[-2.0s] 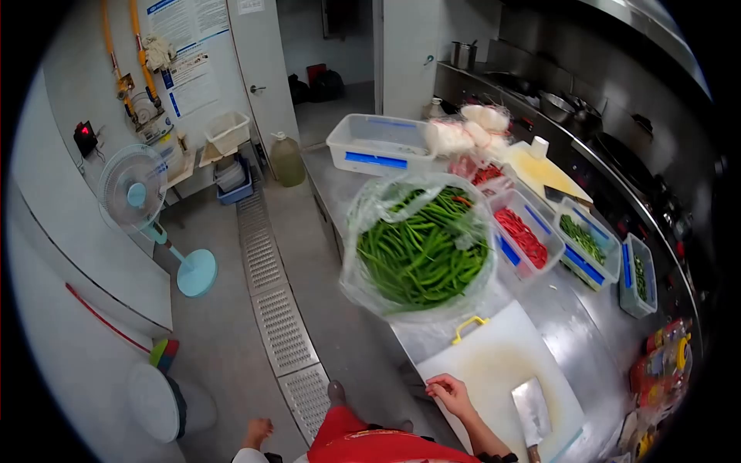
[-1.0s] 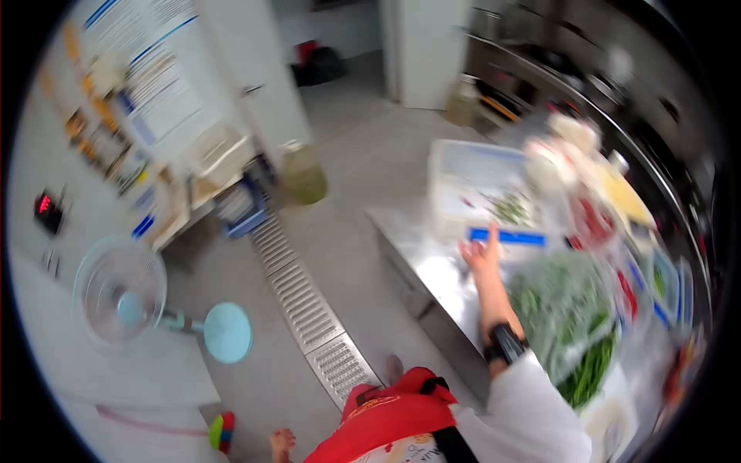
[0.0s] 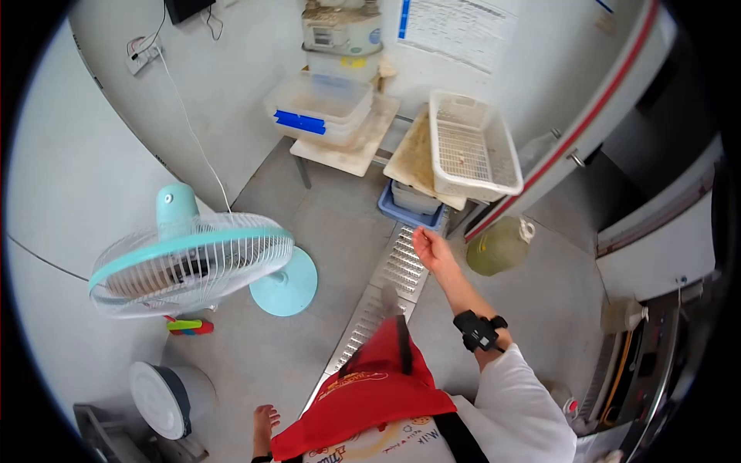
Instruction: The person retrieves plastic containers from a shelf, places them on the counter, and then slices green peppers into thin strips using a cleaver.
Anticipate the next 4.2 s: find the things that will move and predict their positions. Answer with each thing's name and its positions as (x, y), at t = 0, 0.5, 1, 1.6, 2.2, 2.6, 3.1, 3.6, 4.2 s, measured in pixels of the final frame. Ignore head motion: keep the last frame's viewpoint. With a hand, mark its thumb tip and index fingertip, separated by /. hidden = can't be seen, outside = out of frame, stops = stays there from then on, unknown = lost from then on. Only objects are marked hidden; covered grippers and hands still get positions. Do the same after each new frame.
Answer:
clear plastic container with blue latches: hidden hidden hidden (416, 198) (413, 212) (418, 220) (382, 236) (334, 269) (341, 267)
blue tub of nested containers: (412, 203) (412, 203) (407, 196) (398, 202) stops
left hand: (269, 405)/(271, 404) (325, 392)/(326, 396) (339, 378)/(344, 387) (336, 396)/(340, 409) (338, 409)/(340, 415) (335, 370)/(337, 376) (373, 280)/(364, 279) (340, 319)/(335, 319) (342, 316)/(337, 318)
right hand: (424, 228)/(419, 227) (379, 207)/(385, 206) (410, 206)/(416, 196) (408, 223)/(408, 220) (419, 235)/(419, 238) (426, 231)/(424, 234) (415, 255)/(415, 261) (418, 232)/(412, 238) (428, 229)/(427, 229)

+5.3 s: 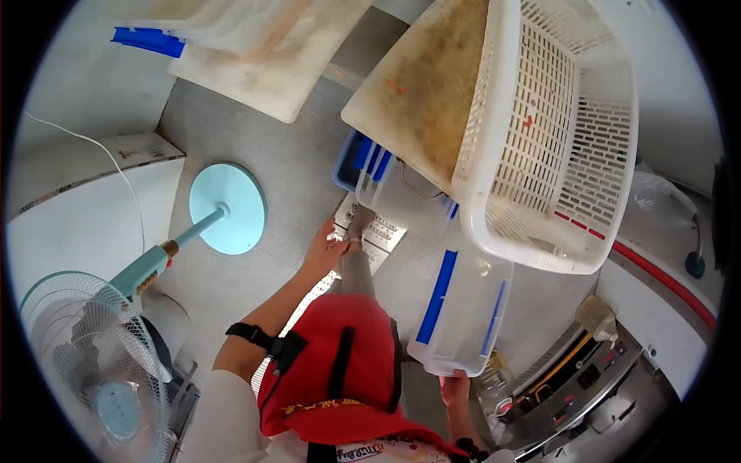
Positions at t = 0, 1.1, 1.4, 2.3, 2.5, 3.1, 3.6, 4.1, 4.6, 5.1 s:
clear plastic container with blue latches: (462, 310) (476, 306) (419, 314) (209, 400) (201, 425) outside outside outside stops
left hand: (345, 242)/(333, 219) (258, 397)/(259, 389) (284, 427)/(285, 421) outside/(311, 461) outside outside outside outside outside outside
right hand: (453, 372)/(454, 359) (487, 385)/(484, 376) (451, 387)/(450, 379) (201, 410)/(195, 399) (188, 422)/(187, 418) outside outside outside outside outside

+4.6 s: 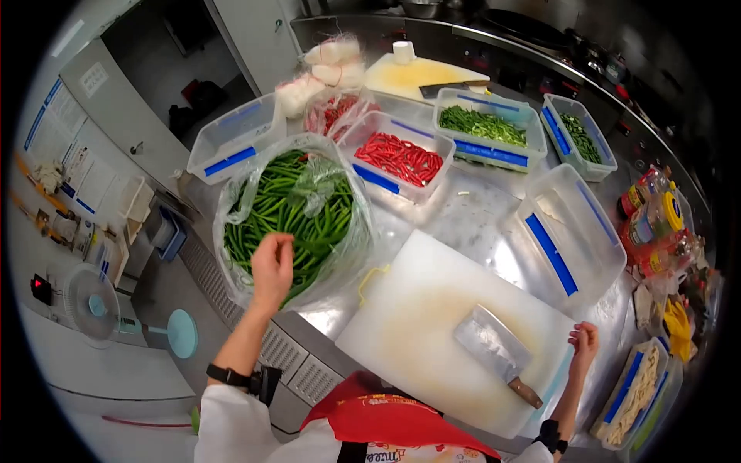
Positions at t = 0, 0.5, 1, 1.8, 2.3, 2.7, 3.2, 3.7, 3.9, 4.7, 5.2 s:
cleaver with wooden handle: (494, 346) (494, 344) (493, 346) (501, 334) (482, 341) (472, 345) (465, 355) (464, 343) (462, 350) (457, 342) (453, 349)
long green pepper: (310, 244) (340, 256) (452, 336) (451, 331) (456, 323) (432, 338) (437, 329) (435, 329) (434, 329) (429, 324) (426, 320)
left hand: (287, 244)/(289, 240) (301, 233)/(307, 231) (447, 318)/(440, 300) (435, 328)/(449, 325) (463, 349)/(470, 345) (448, 352)/(456, 352) (450, 350)/(456, 350) (448, 350)/(455, 348) (447, 349)/(453, 348) (439, 341)/(445, 341) (439, 339)/(443, 338)
right hand: (583, 329)/(582, 326) (505, 402)/(516, 391) (511, 399)/(522, 380) (514, 388)/(519, 379) (498, 386)/(501, 378) (492, 388)/(495, 379) (487, 398)/(490, 388) (482, 388)/(484, 381) (484, 396)/(486, 387) (479, 386)/(481, 374) (471, 381)/(473, 371)

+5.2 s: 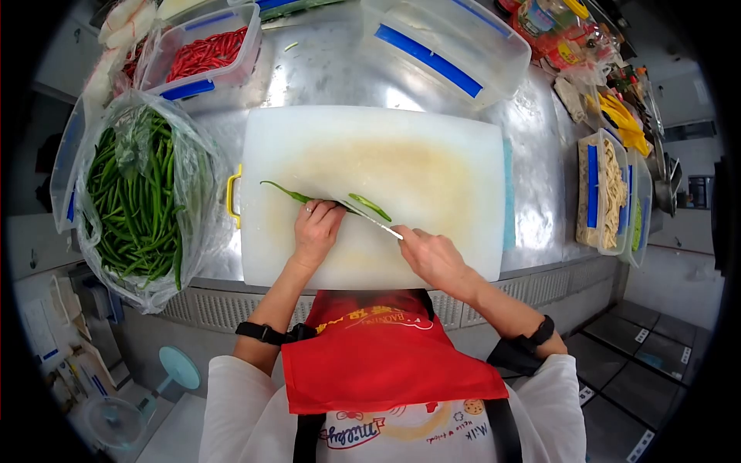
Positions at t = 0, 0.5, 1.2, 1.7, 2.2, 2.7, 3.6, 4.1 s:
cleaver with wooden handle: (364, 215) (345, 200) (340, 196) (338, 197) (354, 205) (347, 203) (346, 201) (387, 179)
long green pepper: (309, 200) (303, 194) (296, 192) (295, 190) (300, 186) (299, 186) (296, 187) (277, 161)
left hand: (337, 214)/(340, 210) (327, 211)/(331, 207) (319, 207)/(320, 204) (303, 202)/(305, 199) (317, 200)/(323, 193) (316, 198)/(317, 194) (311, 199)/(313, 195) (284, 166)/(285, 159)
right hand: (404, 245)/(399, 230) (399, 240)/(396, 228) (398, 235)/(397, 226) (393, 236)/(391, 226) (414, 244)/(410, 231) (406, 242)/(403, 228) (399, 246)/(398, 234) (429, 229)/(430, 222)

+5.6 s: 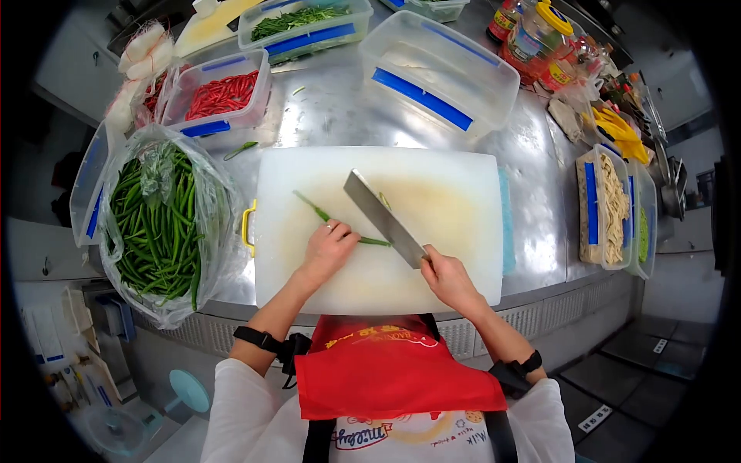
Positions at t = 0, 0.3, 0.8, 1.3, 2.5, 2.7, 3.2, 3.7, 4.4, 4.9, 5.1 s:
cleaver with wooden handle: (384, 219) (374, 232) (374, 233) (374, 230) (379, 233) (376, 234) (373, 233) (369, 231) (367, 232) (368, 213) (368, 212)
long green pepper: (338, 227) (347, 227) (343, 222) (338, 222) (338, 220) (335, 217) (329, 215) (327, 215) (317, 213) (290, 193) (229, 148)
left hand: (349, 244)/(357, 237) (358, 248)/(366, 241) (361, 246)/(366, 241) (358, 244)/(363, 239) (349, 233)/(354, 229) (348, 234)/(353, 230) (347, 231)/(349, 228) (345, 230)/(346, 229) (333, 221)/(334, 220) (292, 199)/(291, 197) (202, 191)/(198, 185)
right hand: (422, 264)/(423, 256) (421, 271)/(419, 260) (423, 272)/(420, 260) (421, 268)/(419, 258) (428, 275)/(426, 262) (423, 276)/(421, 263) (422, 274)/(419, 262) (417, 272)/(416, 261) (417, 274)/(415, 263) (406, 256)/(408, 249) (406, 256)/(409, 248)

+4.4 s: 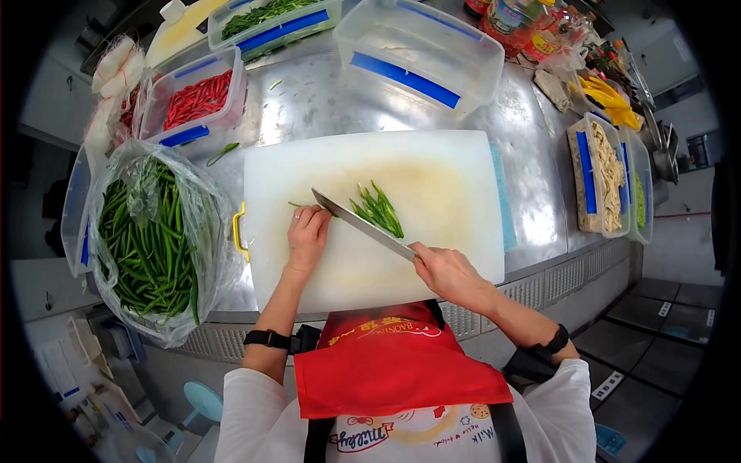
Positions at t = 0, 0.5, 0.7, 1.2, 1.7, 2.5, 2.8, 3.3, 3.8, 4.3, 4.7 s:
cleaver with wooden handle: (362, 223) (361, 204) (361, 202) (364, 203) (366, 201) (374, 220) (379, 218) (379, 225) (377, 233) (368, 228) (367, 229)
long green pepper: (308, 208) (279, 191) (211, 153) stops
long green pepper: hidden hidden hidden hidden (89, 210) (314, 230) (317, 227) (332, 226) (329, 225) (324, 224) (320, 222)
left hand: (325, 216)/(326, 215) (280, 198)/(280, 196) (187, 202)/(182, 196) (160, 230)/(153, 225) (101, 204)/(98, 205) (326, 258)/(340, 250) (345, 238)/(351, 229) (356, 237)/(362, 231) (356, 238)/(361, 230) (354, 238)/(357, 233) (353, 237)/(355, 234)
right hand: (419, 262)/(416, 251) (406, 244)/(406, 237) (406, 244)/(408, 236) (407, 244)/(411, 236) (409, 242)/(412, 234) (423, 258)/(421, 252) (428, 258)/(427, 250) (430, 261)/(427, 251) (431, 266)/(423, 252) (421, 261)/(415, 249) (422, 259)/(416, 247)

